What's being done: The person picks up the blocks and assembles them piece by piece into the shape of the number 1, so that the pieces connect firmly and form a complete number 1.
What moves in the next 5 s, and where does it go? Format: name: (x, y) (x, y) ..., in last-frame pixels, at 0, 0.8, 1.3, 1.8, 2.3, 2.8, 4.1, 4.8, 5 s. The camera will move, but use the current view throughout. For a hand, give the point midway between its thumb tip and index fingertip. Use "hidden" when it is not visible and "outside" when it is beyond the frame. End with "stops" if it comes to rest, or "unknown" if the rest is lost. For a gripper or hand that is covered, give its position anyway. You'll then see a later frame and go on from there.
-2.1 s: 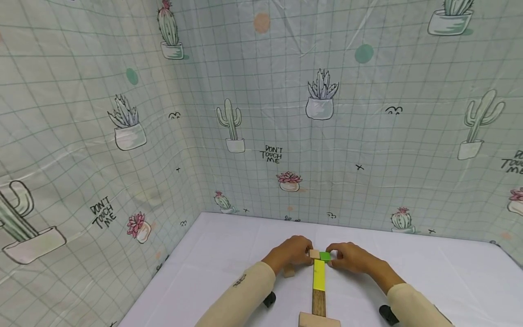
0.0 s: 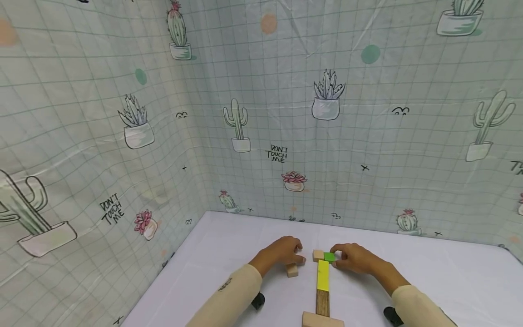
left hand: (304, 254) (296, 257) (289, 261) (289, 268) stops

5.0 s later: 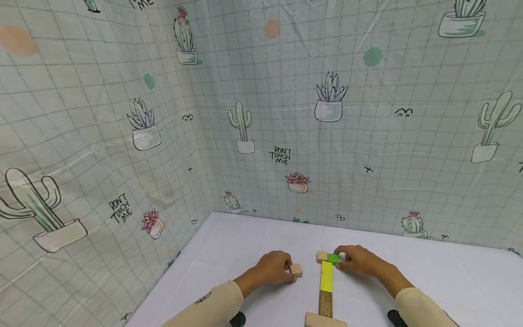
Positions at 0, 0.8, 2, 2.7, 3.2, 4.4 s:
small plain wooden cube: (296, 271) (297, 269) (302, 263) (305, 260) (307, 260) (309, 258)
left hand: (294, 272) (295, 270) (301, 265) (304, 261) (305, 260) (308, 258)

